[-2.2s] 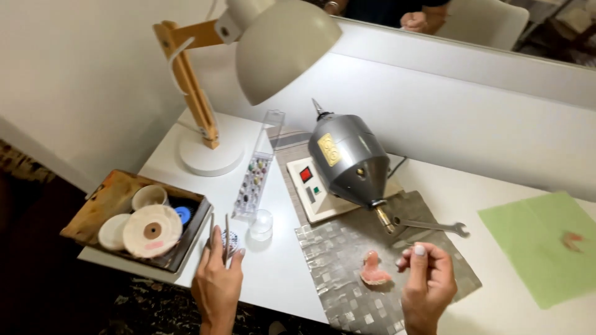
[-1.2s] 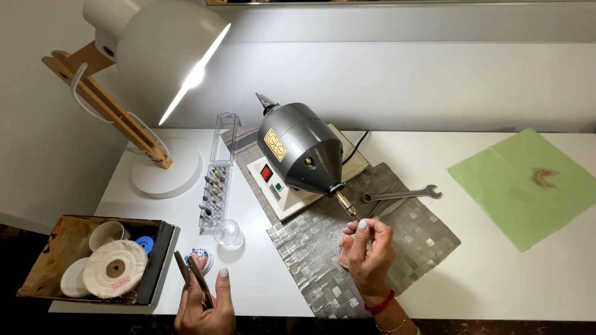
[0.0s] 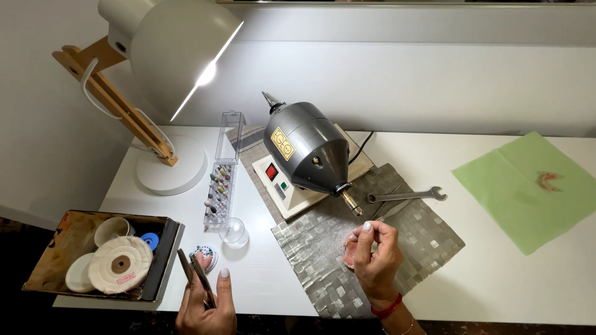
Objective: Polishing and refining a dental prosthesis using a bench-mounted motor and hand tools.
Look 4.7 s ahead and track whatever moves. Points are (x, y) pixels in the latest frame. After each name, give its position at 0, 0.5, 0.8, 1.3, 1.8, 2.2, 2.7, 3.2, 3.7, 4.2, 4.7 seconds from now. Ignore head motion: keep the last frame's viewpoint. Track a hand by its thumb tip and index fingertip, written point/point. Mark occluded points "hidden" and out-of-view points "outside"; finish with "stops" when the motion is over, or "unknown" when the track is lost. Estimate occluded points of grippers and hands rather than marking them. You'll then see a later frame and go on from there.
metal locking pliers: (196, 274) (196, 274) (265, 235) (348, 179) (344, 174) (351, 172) (353, 175) (345, 174) (346, 174) (373, 167) (477, 189)
steel combination wrench: (407, 195) (407, 195) (407, 195) (400, 197) (395, 196) (407, 207) (402, 200) (397, 204) (391, 208) (401, 223) (520, 197)
left hand: (221, 269)/(198, 253) (212, 284)/(224, 278) (264, 229)/(301, 228) (362, 177)/(384, 168) (354, 113)/(372, 121) (397, 105)/(399, 129) (414, 117)/(407, 135) (358, 122)/(364, 123) (361, 121)/(361, 121) (415, 153)/(420, 170) (523, 147)/(502, 171)
right hand: (368, 228)/(367, 227) (374, 225)/(367, 223) (365, 211)/(360, 218) (405, 198)/(401, 201) (412, 195)/(412, 199) (426, 200)/(406, 207) (428, 201)/(402, 201) (401, 201)/(393, 206) (400, 204)/(389, 209) (414, 221)/(410, 223) (538, 191)/(524, 181)

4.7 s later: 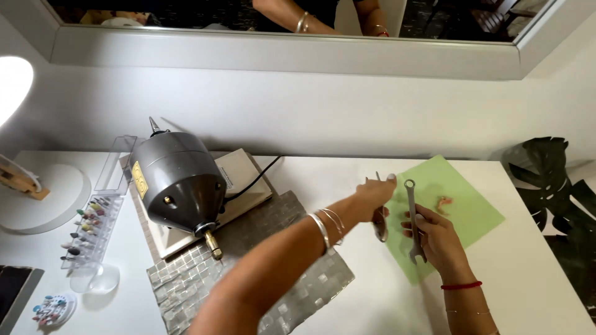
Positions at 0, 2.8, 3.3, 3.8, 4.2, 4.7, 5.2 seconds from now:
metal locking pliers: (379, 212) (419, 207) stops
steel combination wrench: (413, 221) (429, 215) stops
left hand: (394, 176)/(381, 200) (269, 297)/(249, 286) outside outside outside/(109, 332) outside (153, 302)/(129, 269)
right hand: (417, 219)/(409, 207) (297, 188)/(249, 194) unknown

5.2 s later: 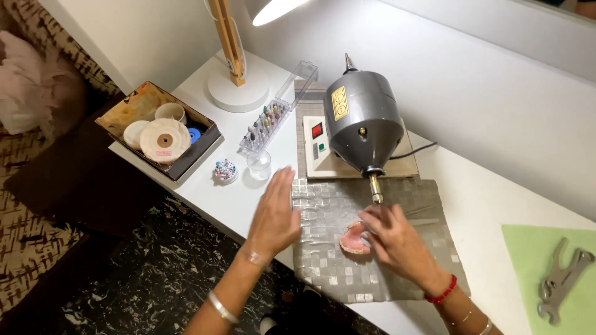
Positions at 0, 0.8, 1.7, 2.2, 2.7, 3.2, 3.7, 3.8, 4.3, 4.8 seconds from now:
pink denture: (354, 239) (379, 232) (371, 229) (368, 232) (368, 227) (381, 218) (385, 215) stops
flat metal hand tool: (424, 221) (424, 221) (406, 220) (394, 219) (401, 203) (399, 189) stops
left hand: (296, 208)/(294, 172) (379, 227)/(379, 215) (374, 230)/(379, 225) (368, 234)/(382, 226) (374, 228)/(381, 223) (383, 216)/(384, 222) (387, 214)/(387, 221) (387, 213)/(389, 217) (385, 211)/(385, 220) (384, 213)/(383, 221)
right hand: (366, 236)/(361, 214) (389, 230)/(390, 228) (412, 223)/(401, 224) (394, 219)/(401, 225) (412, 202)/(413, 208) (389, 211)/(389, 178) (390, 210)/(390, 175) stops

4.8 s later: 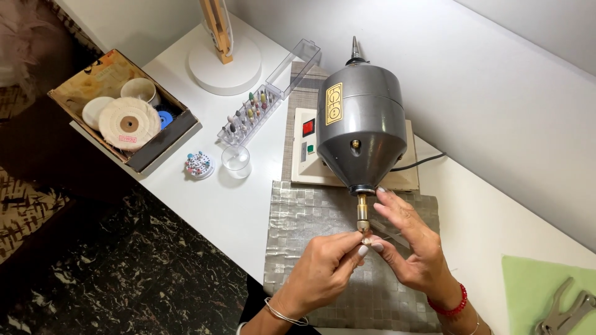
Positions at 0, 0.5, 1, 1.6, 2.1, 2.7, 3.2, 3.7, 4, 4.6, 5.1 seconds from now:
left hand: (365, 249)/(362, 258) (366, 248)/(364, 257) (367, 246)/(364, 258) (366, 247)/(361, 257) (367, 247)/(358, 261) (367, 249)/(364, 255) (368, 248)/(376, 249) (367, 250)/(371, 249) (368, 245)/(371, 253) (367, 245)/(363, 261) (370, 247)/(367, 261)
right hand: (376, 242)/(377, 206) (374, 242)/(377, 207) (376, 241)/(377, 207) (374, 243)/(376, 207) (377, 241)/(377, 208) (375, 244)/(377, 208) (379, 244)/(378, 209) (374, 248)/(374, 242) stops

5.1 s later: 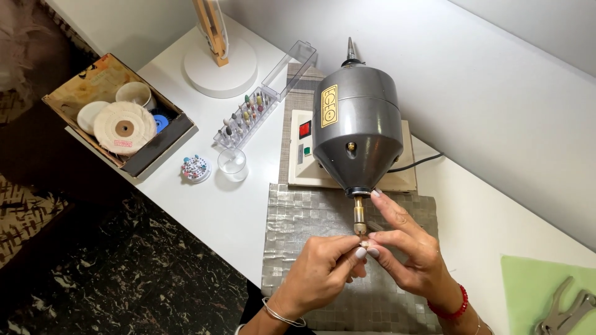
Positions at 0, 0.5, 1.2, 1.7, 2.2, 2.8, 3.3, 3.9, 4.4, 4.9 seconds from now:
left hand: (366, 250)/(364, 264) (367, 250)/(366, 264) (367, 250)/(365, 265) (368, 251)/(363, 268) (369, 251)/(360, 269) (365, 250)/(358, 270) (364, 249)/(361, 262) (365, 246)/(366, 252) (366, 249)/(371, 249) (365, 249)/(367, 253)

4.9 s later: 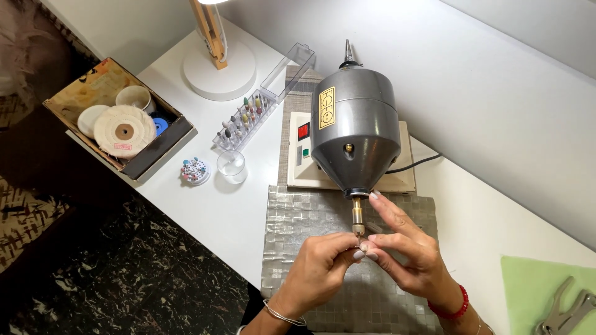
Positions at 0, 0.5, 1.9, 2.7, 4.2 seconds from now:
left hand: (363, 250)/(365, 253) (362, 250)/(366, 251) (355, 247)/(361, 246) (357, 248)/(363, 242) (359, 246)/(367, 262)
right hand: (374, 250)/(369, 243) (371, 252)/(368, 243) (371, 252)/(366, 245) (371, 251)/(366, 243) (370, 268)/(369, 252)

